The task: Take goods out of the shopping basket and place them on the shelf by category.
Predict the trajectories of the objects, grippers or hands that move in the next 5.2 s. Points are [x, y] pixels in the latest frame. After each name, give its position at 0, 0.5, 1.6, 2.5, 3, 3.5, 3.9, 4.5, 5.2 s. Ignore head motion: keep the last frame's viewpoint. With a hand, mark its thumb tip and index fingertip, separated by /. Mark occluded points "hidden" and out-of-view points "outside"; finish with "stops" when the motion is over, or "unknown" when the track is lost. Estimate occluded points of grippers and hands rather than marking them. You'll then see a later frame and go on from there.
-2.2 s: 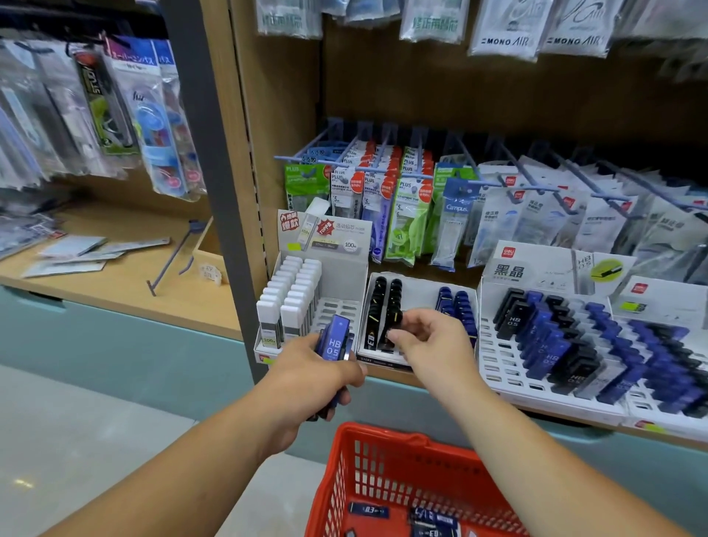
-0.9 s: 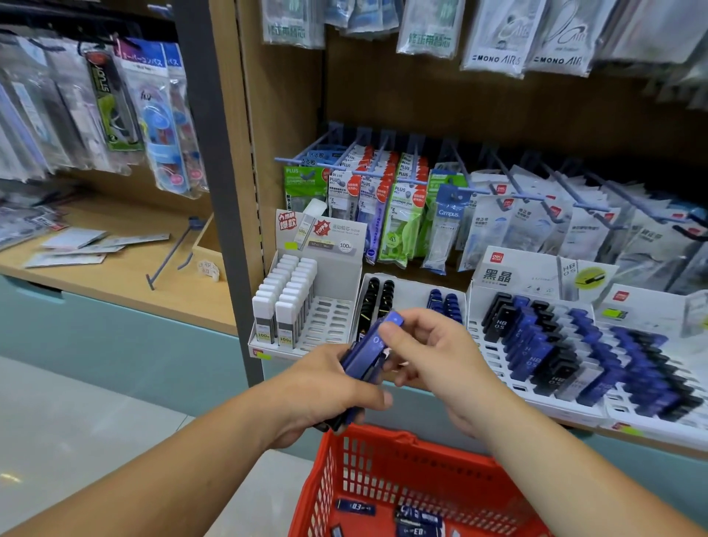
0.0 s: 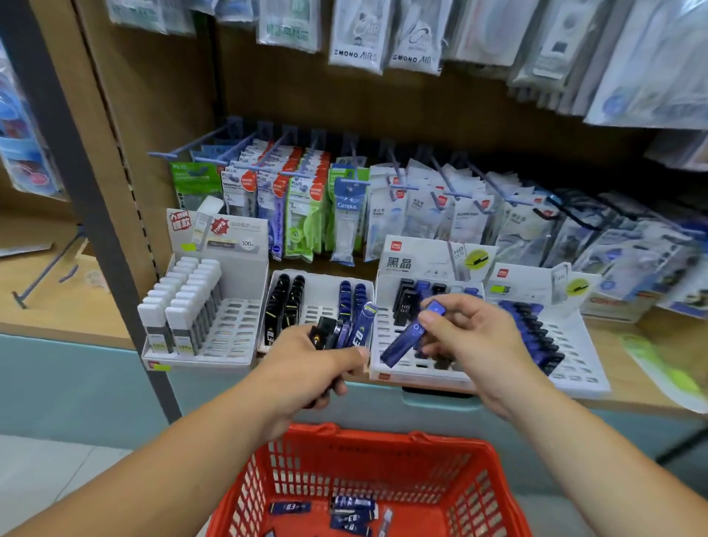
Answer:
bunch of blue and black pencil lead cases: [331, 341] [346, 352] [364, 359] [267, 362] [263, 364] [265, 366] [277, 363] [270, 357] [259, 359]
blue HB 0.5 lead case: [413, 333] [433, 339] hidden hidden hidden hidden hidden hidden hidden
navy 0.3 lead case: [362, 330] [377, 339] [403, 345] [355, 336] [343, 329] [341, 327] hidden hidden [340, 331]
black 0.3 lead case: hidden hidden hidden hidden hidden hidden hidden [318, 334] [331, 324]
navy 0.3 lead case: hidden hidden hidden hidden hidden hidden hidden [324, 352] [311, 360]
left hand: [368, 351]/[360, 363] [382, 373]/[367, 369] [401, 379]/[389, 371] [303, 368]/[299, 368] [300, 365]/[294, 366] [302, 370]/[298, 368] [317, 375]/[310, 368] [312, 345]/[317, 352] [294, 354]/[295, 363]
right hand: [422, 318]/[422, 310] [441, 330]/[444, 322] [411, 337]/[412, 318] [364, 326]/[365, 317] [352, 317]/[342, 309] [349, 314]/[341, 308] [309, 322]/[310, 323] [340, 323]/[338, 333] [357, 315]/[356, 318]

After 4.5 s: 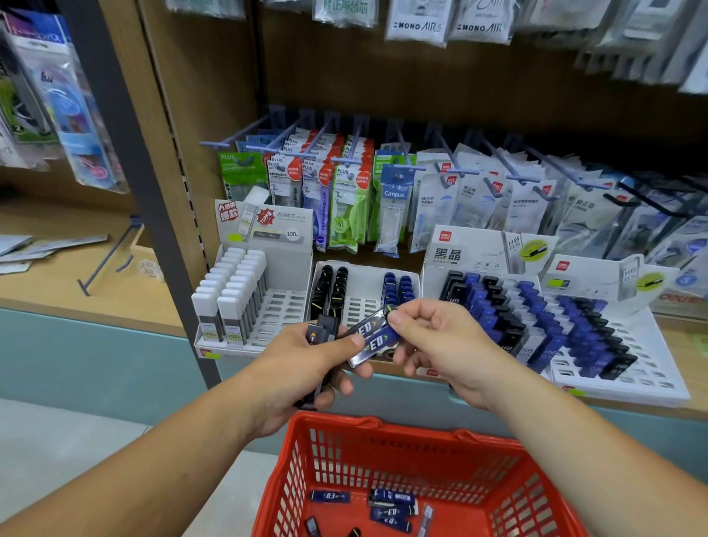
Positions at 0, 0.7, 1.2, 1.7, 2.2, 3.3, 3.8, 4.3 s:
bunch of blue and black pencil lead cases: [320, 349] [308, 351] [287, 355] [281, 320] [283, 316] [309, 342] [322, 336] [326, 333]
black 0.3 lead case: [367, 327] [380, 317] [378, 325] [357, 277] [361, 284] stops
navy 0.3 lead case: [374, 345] [360, 353] [327, 346] [314, 302] [318, 298] [399, 328] [401, 326] hidden
left hand: [363, 338]/[366, 345] [343, 346]/[344, 356] [312, 367]/[312, 355] [313, 321]/[307, 321] [313, 317]/[308, 317] [346, 334]/[348, 343] [356, 330]/[347, 340] [356, 340]/[347, 340]
right hand: [389, 316]/[387, 327] [406, 309]/[405, 311] [392, 312]/[396, 308] [359, 264]/[362, 263] [364, 274]/[362, 275] [398, 316]/[405, 307] [391, 315]/[395, 306] [379, 304]/[384, 292]

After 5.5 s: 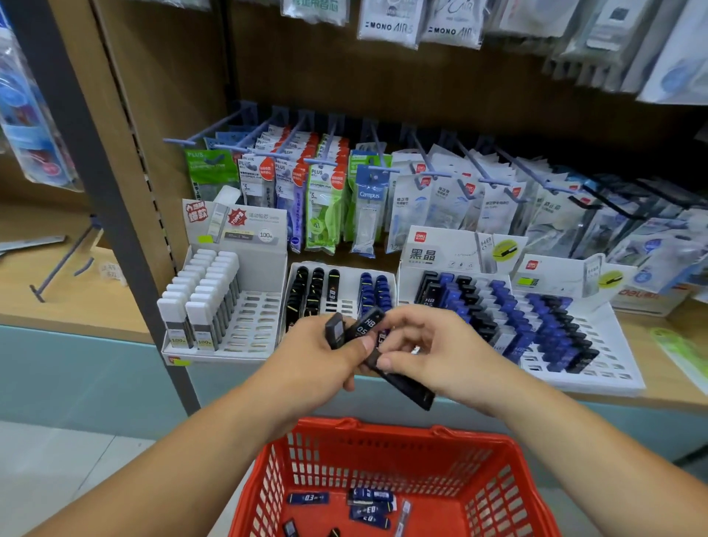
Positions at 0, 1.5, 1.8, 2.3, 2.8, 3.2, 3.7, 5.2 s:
bunch of blue and black pencil lead cases: [338, 334] [356, 321] [364, 317] [455, 332] [563, 349] [566, 350] [561, 332] [566, 343]
black HB 0.5 lead case: [403, 382] [426, 307] [428, 308] stops
black HB 0.5 lead case: [364, 327] [397, 314] [413, 315] [631, 346] [676, 360] [667, 349] [602, 307] [597, 310]
black lead case with label: hidden hidden hidden hidden [574, 342] [581, 341] [590, 319] [601, 331]
black 0.3 lead case: hidden hidden hidden hidden hidden [558, 352] [553, 334] [559, 345]
left hand: [367, 332]/[369, 346] [384, 331]/[383, 331] [397, 321]/[394, 321] [528, 358]/[523, 365] [576, 357]/[570, 369] [590, 355]/[568, 365] [576, 333]/[575, 337] [583, 342]/[585, 346]
right hand: [379, 361]/[374, 335] [422, 291]/[421, 284] [417, 311]/[421, 290] [619, 340]/[633, 328] [648, 356]/[677, 348] [656, 348]/[677, 342] [602, 307]/[602, 300] [617, 340]/[604, 314]

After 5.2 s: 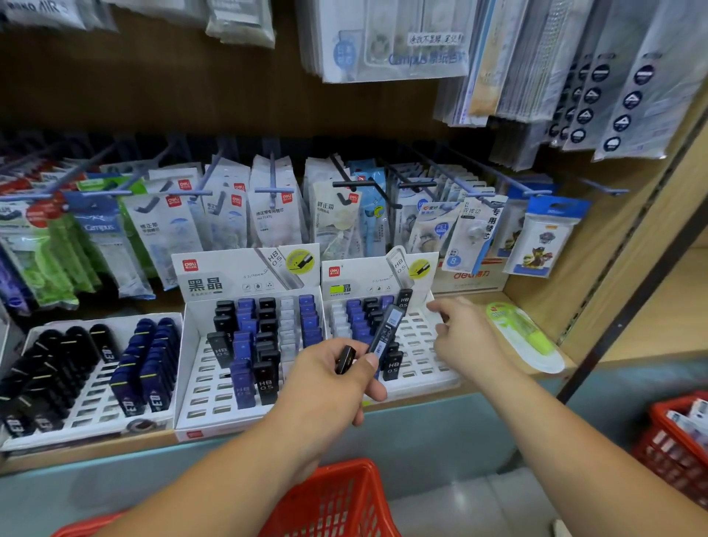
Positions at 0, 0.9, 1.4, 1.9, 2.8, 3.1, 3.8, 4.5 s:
black lead case with label: [385, 334] [388, 321] [413, 302] [410, 312] hidden hidden hidden hidden
black 0.3 lead case: [345, 360] [357, 344] [356, 388] [357, 377] [355, 354] [251, 353] [8, 365] [82, 354]
left hand: [368, 351]/[372, 354] [375, 348]/[382, 355] [361, 337]/[379, 361] [365, 365]/[368, 369] [342, 358]/[351, 374] [220, 362]/[223, 372] outside [75, 334]/[94, 329]
right hand: [441, 329]/[429, 303] [399, 312]/[378, 294] [421, 294]/[423, 283] [422, 303]/[409, 297] [364, 312]/[368, 318] [269, 339]/[292, 346] [52, 395]/[114, 315] [78, 396]/[136, 312]

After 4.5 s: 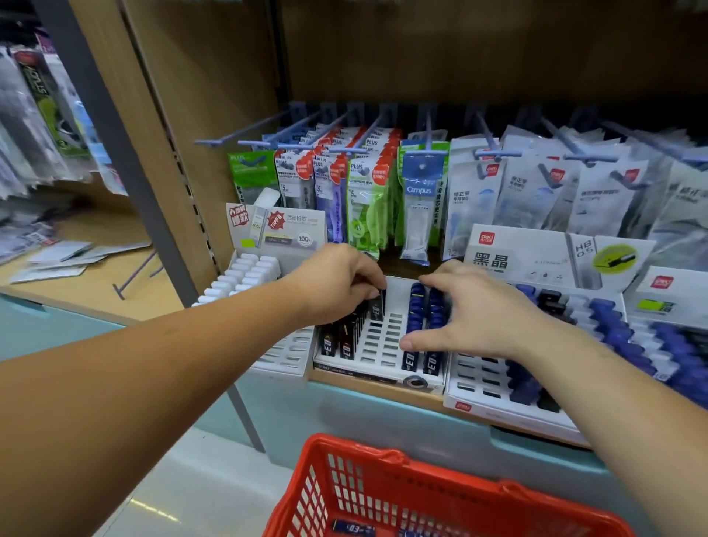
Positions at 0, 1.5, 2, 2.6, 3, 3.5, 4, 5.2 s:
left hand: [373, 283]/[383, 282] outside outside outside outside outside outside outside
right hand: [399, 342]/[414, 276] outside outside outside outside outside outside outside

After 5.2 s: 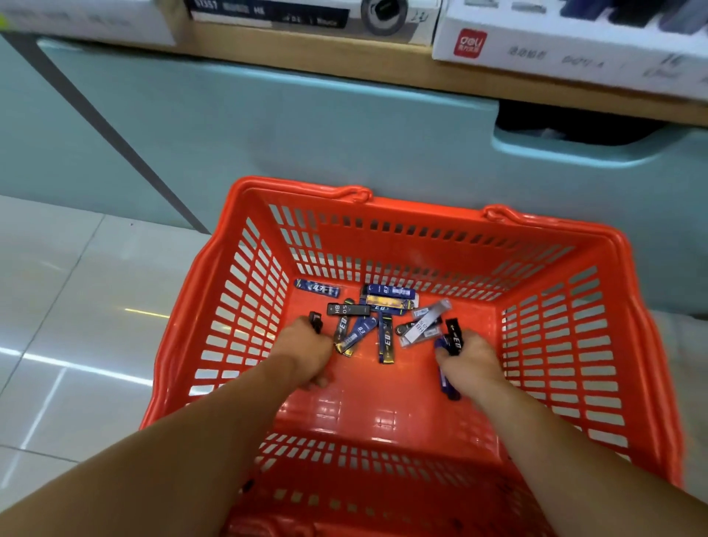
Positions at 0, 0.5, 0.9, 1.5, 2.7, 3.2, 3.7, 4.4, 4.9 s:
handful of navy and black lead cases: [317, 328] [333, 318] [343, 322] [357, 337] [375, 335] [373, 329] [354, 323] [359, 252] hidden
handful of black, blue and clear lead cases: [450, 352] [444, 337] [430, 314] [429, 331] [429, 331] [439, 323] [433, 330] [500, 229] hidden
dark gray HB lead case: [348, 309] [348, 309] [348, 309] [342, 315] [323, 305] stops
navy lead case with barcode: [447, 374] [438, 344] [434, 317] hidden [450, 399] [450, 399] [450, 399] [450, 399] hidden
left hand: [321, 340]/[325, 350] [345, 314]/[337, 318] [359, 332]/[338, 315] [362, 349]/[340, 335] [385, 346]/[358, 331] [375, 345]/[350, 326] [357, 336]/[350, 333] [413, 265]/[382, 304] unknown
right hand: [439, 346]/[440, 344] [428, 322]/[428, 311] [412, 332]/[421, 306] [415, 349]/[443, 332] [419, 344]/[433, 348] [429, 333]/[437, 335] [408, 340]/[412, 327] [405, 222]/[426, 225] unknown

